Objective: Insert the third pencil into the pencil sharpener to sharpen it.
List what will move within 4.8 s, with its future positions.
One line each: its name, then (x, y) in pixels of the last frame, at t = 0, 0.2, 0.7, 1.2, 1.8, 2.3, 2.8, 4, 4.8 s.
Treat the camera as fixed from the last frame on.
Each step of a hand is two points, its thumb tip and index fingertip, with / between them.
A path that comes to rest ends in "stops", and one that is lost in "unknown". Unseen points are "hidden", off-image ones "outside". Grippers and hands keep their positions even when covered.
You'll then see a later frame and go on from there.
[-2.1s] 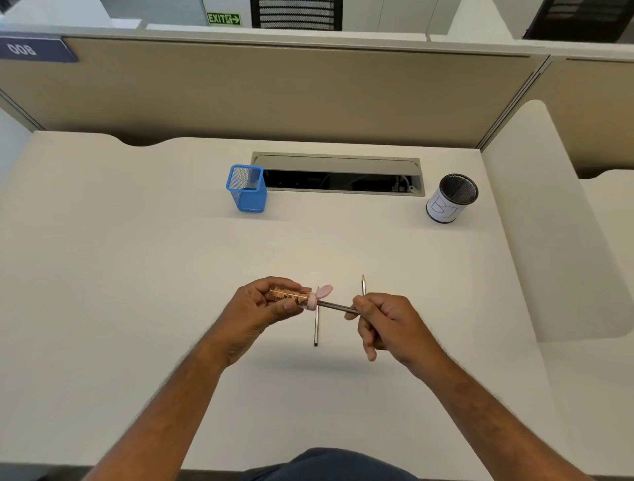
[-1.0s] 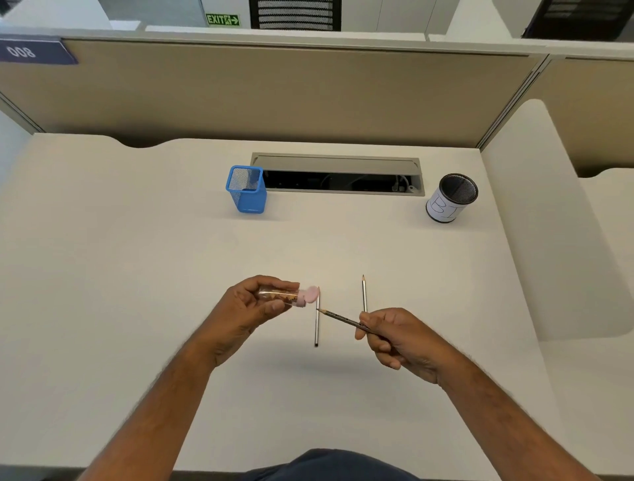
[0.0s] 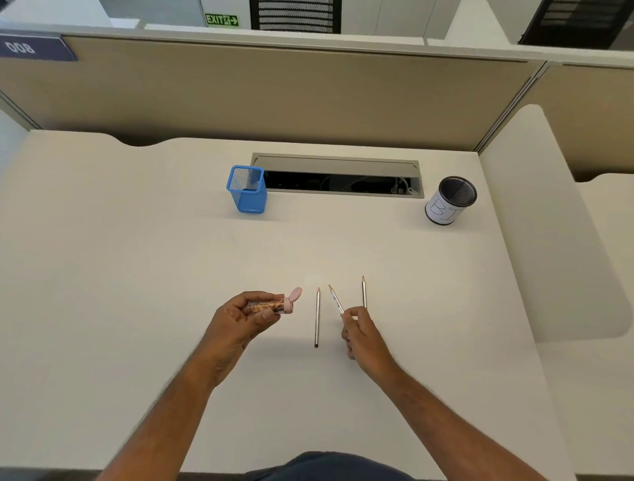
clear tube pencil sharpener: (268, 306) (266, 307) (268, 307) (266, 307) (267, 308) (268, 306) (276, 298) (291, 295) (294, 293)
pink sharpener cap: (289, 304) (287, 304) (287, 305) (286, 305) (287, 306) (290, 305) (295, 297) (312, 299) (315, 296)
black and silver pencil: (317, 317) (317, 317) (317, 317) (317, 317) (317, 317) (317, 310) (350, 300) (349, 309) (353, 303)
left hand: (273, 311)/(276, 298) (273, 309)/(273, 297) (276, 308)/(275, 299) (273, 310)/(272, 300) (274, 312)/(274, 301) (276, 309)/(275, 299) (281, 298)/(277, 287) (294, 299)/(293, 288) (297, 295)/(298, 284)
right hand: (347, 317)/(344, 324) (348, 312)/(347, 319) (344, 333)/(353, 318) (364, 347)/(354, 329) (357, 345)/(354, 327) (323, 318)/(329, 317) (359, 309)/(362, 313) (363, 297)/(355, 320) (373, 292)/(365, 317)

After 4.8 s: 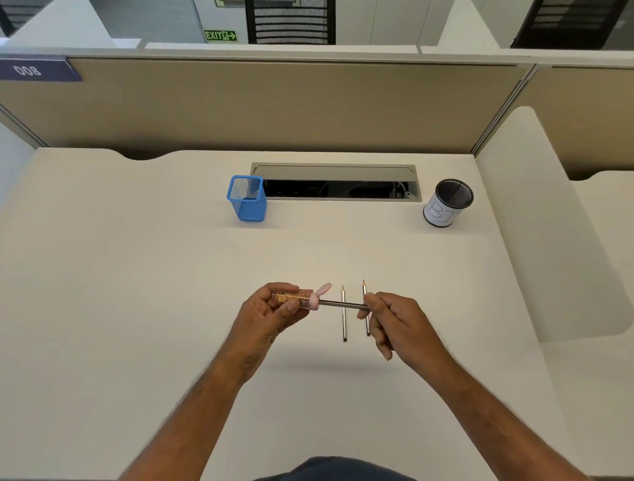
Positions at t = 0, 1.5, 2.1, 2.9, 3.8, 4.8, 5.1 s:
clear tube pencil sharpener: (294, 299) (293, 291) (293, 295) (276, 290) (291, 300) (282, 294) (266, 292)
pink sharpener cap: (315, 300) (312, 292) (314, 297) (297, 290) (311, 302) (306, 298) (286, 292)
black and silver pencil: (351, 305) (348, 298) (349, 307) (355, 313) (348, 311) (349, 321) (351, 322)
left hand: (297, 300)/(297, 290) (293, 289)/(294, 280) (295, 295)/(296, 286) (276, 290)/(279, 279) (292, 302)/(293, 291) (286, 299)/(288, 285) (268, 294)/(271, 282)
right hand: (372, 295)/(364, 320) (370, 302)/(364, 303) (370, 299)/(355, 311) (376, 306)/(373, 344) (360, 319)/(358, 317) (361, 312)/(361, 341) (364, 316)/(358, 343)

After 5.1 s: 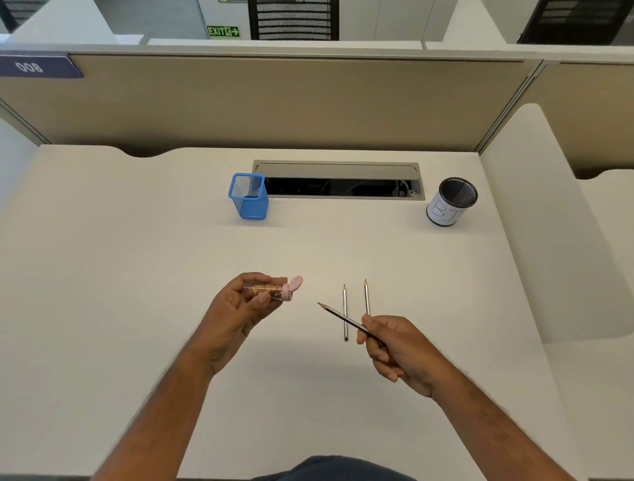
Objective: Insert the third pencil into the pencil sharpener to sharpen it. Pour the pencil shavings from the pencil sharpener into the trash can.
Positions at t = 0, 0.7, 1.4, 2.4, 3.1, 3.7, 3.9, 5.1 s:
clear tube pencil sharpener: (266, 292) (279, 307) (284, 313) (303, 319) (317, 321) (348, 310) (376, 300) (479, 186)
pink sharpener cap: (287, 292) (299, 307) (303, 309) (324, 319) (332, 313) (356, 304) (380, 293) (466, 180)
black and silver pencil: (352, 322) (387, 310) (385, 304) (390, 300) stops
left hand: (269, 293)/(271, 281) (280, 308)/(283, 296) (287, 314)/(287, 307) (311, 319)/(305, 310) (321, 325)/(319, 318) (344, 313)/(347, 313) (367, 299)/(373, 292) (469, 182)/(466, 180)
right hand: (365, 316)/(359, 344) (389, 321)/(388, 324) (386, 304)/(395, 309) (352, 321)/(354, 296) (335, 322)/(335, 307) (353, 313)/(349, 299) (376, 302)/(375, 283) (469, 189)/(469, 179)

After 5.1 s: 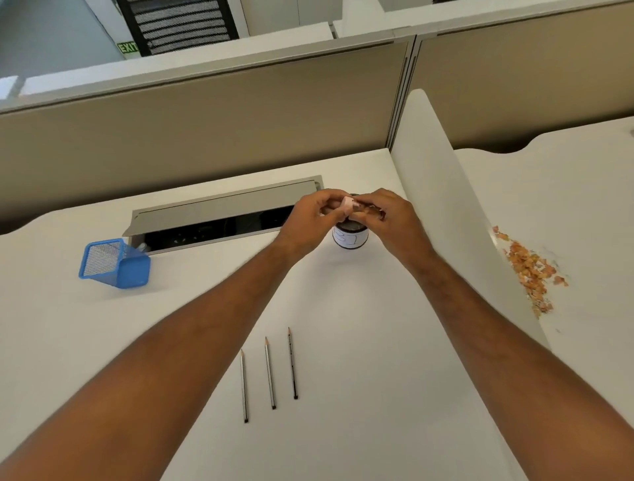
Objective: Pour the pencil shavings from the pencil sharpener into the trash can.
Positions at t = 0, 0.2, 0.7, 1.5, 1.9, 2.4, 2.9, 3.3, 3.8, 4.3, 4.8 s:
clear tube pencil sharpener: (364, 208) (368, 203) (370, 201) (369, 204) (373, 205) (364, 209) (365, 206) (369, 206) (374, 199) (350, 229) (312, 291)
pink sharpener cap: (348, 203) (351, 198) (351, 197) (345, 201) (341, 200) (342, 205) (341, 206) (342, 206) (342, 203) (328, 230) (293, 295)
left hand: (348, 207)/(349, 202) (350, 201)/(353, 197) (350, 200)/(351, 193) (345, 201)/(345, 196) (339, 200)/(340, 193) (344, 207)/(349, 198) (344, 208)/(347, 198) (345, 208)/(347, 200) (341, 202)/(343, 197) (325, 225)/(331, 223) (280, 288)/(297, 290)
right hand: (353, 215)/(353, 201) (357, 209)/(358, 196) (360, 205)/(357, 193) (365, 211)/(363, 196) (370, 211)/(366, 195) (367, 219)/(356, 209) (366, 211)/(368, 201) (372, 213)/(368, 203) (374, 203)/(382, 191) (355, 235)/(361, 221) (315, 301)/(310, 286)

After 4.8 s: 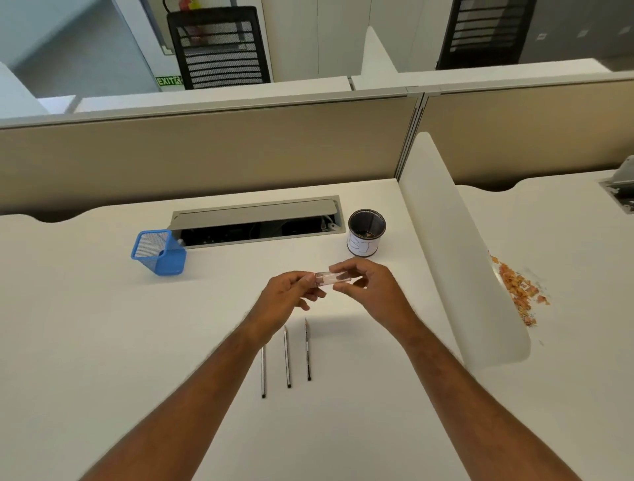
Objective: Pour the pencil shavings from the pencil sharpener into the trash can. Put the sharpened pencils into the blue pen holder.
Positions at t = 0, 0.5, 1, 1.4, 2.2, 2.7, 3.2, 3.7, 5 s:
clear tube pencil sharpener: (334, 278) (306, 309) (282, 333) (286, 378) (334, 343) (330, 340) (325, 339) (329, 336) hidden
pink sharpener cap: (318, 280) (288, 308) (264, 329) (274, 368) (332, 333) (327, 333) (321, 333) (327, 329) (320, 329)
black and silver pencil: (263, 369) (263, 369) (263, 369) (263, 369) (261, 368) (246, 366) (163, 296) (125, 237) (149, 246)
left hand: (309, 273)/(321, 277) (286, 308)/(293, 297) (265, 331)/(274, 328) (271, 370)/(270, 362) (266, 357)/(253, 362) (248, 364)/(241, 368) (165, 296)/(160, 301) (124, 238)/(122, 242) (142, 252)/(125, 247)
right hand: (336, 286)/(333, 272) (311, 317)/(312, 301) (284, 343)/(287, 329) (284, 386)/(291, 378) (331, 350)/(344, 356) (328, 349)/(347, 351) (327, 346)/(343, 349) (330, 346)/(341, 361) (278, 342)/(287, 345)

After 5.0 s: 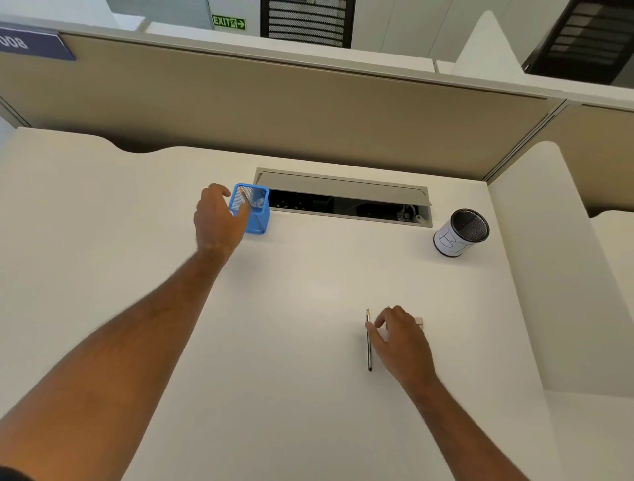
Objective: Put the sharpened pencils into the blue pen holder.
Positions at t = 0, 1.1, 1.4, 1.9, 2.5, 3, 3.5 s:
black and silver pencil: hidden (312, 242) (272, 188) (259, 198) (258, 203) stops
black and silver pencil: (369, 340) (369, 340) (369, 340) (369, 340) (369, 340) (387, 334) (363, 304)
left hand: (245, 205)/(228, 197) (286, 310)/(269, 283) stops
right hand: (370, 325)/(380, 330) (315, 242)/(317, 241) (278, 188)/(279, 189) (254, 201)/(261, 197) (318, 225)/(321, 228) (384, 315)/(398, 326) (365, 296)/(374, 301)

